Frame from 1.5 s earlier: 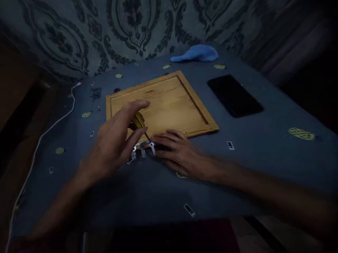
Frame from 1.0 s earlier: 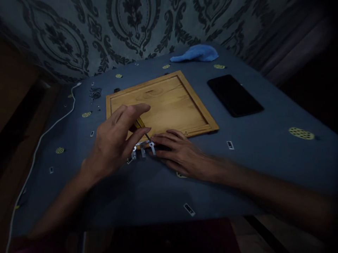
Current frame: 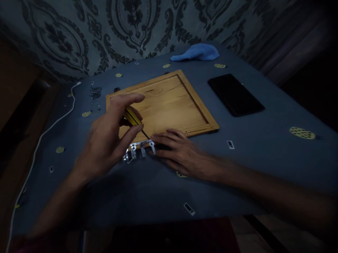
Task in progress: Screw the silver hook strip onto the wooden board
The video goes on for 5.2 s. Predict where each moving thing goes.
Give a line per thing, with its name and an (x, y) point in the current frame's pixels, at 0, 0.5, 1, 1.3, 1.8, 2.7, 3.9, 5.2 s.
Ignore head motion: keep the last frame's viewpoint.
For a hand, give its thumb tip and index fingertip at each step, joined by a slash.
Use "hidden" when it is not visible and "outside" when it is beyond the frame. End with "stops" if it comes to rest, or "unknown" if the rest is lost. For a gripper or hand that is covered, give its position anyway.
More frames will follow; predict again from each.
yellow and black screwdriver: (136, 122) (142, 124) (141, 123) (144, 125) (144, 125) (140, 124) (142, 124) (144, 125)
left hand: (140, 127)/(144, 99) (146, 128)/(155, 107) (144, 128)/(153, 106) (151, 129)/(159, 110) (152, 130)/(160, 108) (143, 128)/(149, 105) (147, 127)/(156, 105) (152, 129)/(160, 110)

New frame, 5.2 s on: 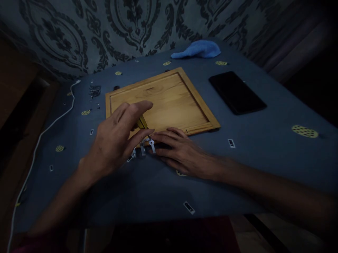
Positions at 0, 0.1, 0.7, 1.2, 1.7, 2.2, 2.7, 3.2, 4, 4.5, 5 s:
left hand: (152, 128)/(159, 107) (147, 127)/(158, 108) (145, 128)/(151, 103) (141, 127)/(148, 102) (151, 130)/(160, 109) (144, 130)/(153, 104) (145, 128)/(149, 106) (151, 130)/(161, 106) (151, 130)/(164, 108) (149, 129)/(163, 107) (147, 125)/(154, 102)

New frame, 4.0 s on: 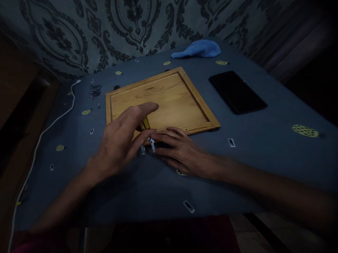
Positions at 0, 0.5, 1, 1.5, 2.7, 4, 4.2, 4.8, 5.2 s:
yellow and black screwdriver: (146, 124) (144, 123) (142, 120) (142, 121) (138, 121) (138, 123) (138, 122) (144, 124) (145, 123)
left hand: (152, 129)/(164, 107) (149, 128)/(164, 106) (147, 124)/(154, 101) (148, 124)/(155, 101) (146, 126)/(154, 90) (144, 126)/(154, 102) (144, 125)/(151, 99) (152, 127)/(162, 107) (151, 125)/(167, 106)

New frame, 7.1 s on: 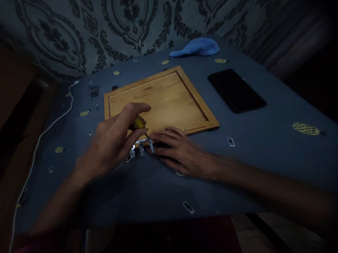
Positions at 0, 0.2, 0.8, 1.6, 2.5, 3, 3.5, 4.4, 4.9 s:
left hand: (147, 130)/(156, 110) (147, 130)/(156, 111) (148, 125)/(152, 104) (155, 108)/(150, 105) (163, 64)/(152, 112) (147, 76)/(149, 112) (154, 88)/(152, 115) (158, 129)/(148, 127) (158, 131)/(150, 127)

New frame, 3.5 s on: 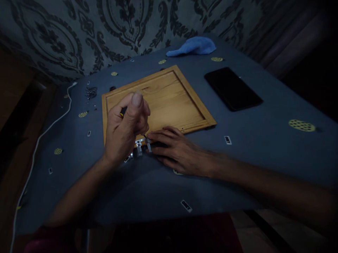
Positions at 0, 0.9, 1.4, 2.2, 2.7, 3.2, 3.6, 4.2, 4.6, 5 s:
yellow and black screwdriver: (135, 124) (140, 123) (141, 126) (134, 121) (134, 122) (138, 124) (139, 125) (139, 125) (130, 121) (129, 120)
left hand: (146, 88)/(147, 115) (154, 128)/(144, 127) (154, 130)/(146, 127) (149, 127)/(141, 125) (149, 127)/(141, 126) (150, 128)/(144, 128) (151, 129)/(143, 128) (150, 128)/(139, 130) (146, 122)/(134, 124) (144, 121)/(131, 126)

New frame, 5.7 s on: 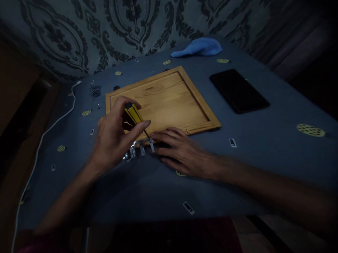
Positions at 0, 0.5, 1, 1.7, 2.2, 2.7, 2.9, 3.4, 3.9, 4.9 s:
yellow and black screwdriver: (138, 119) (140, 121) (141, 121) (137, 118) (140, 120) (143, 123) (143, 121) (141, 121) (126, 111) (124, 126)
left hand: (148, 122)/(139, 111) (151, 124)/(143, 112) (150, 125)/(145, 113) (148, 124)/(140, 107) (150, 126)/(144, 111) (149, 129)/(148, 112) (149, 128)/(148, 111) (150, 128)/(148, 111) (139, 114)/(122, 93) (127, 125)/(118, 124)

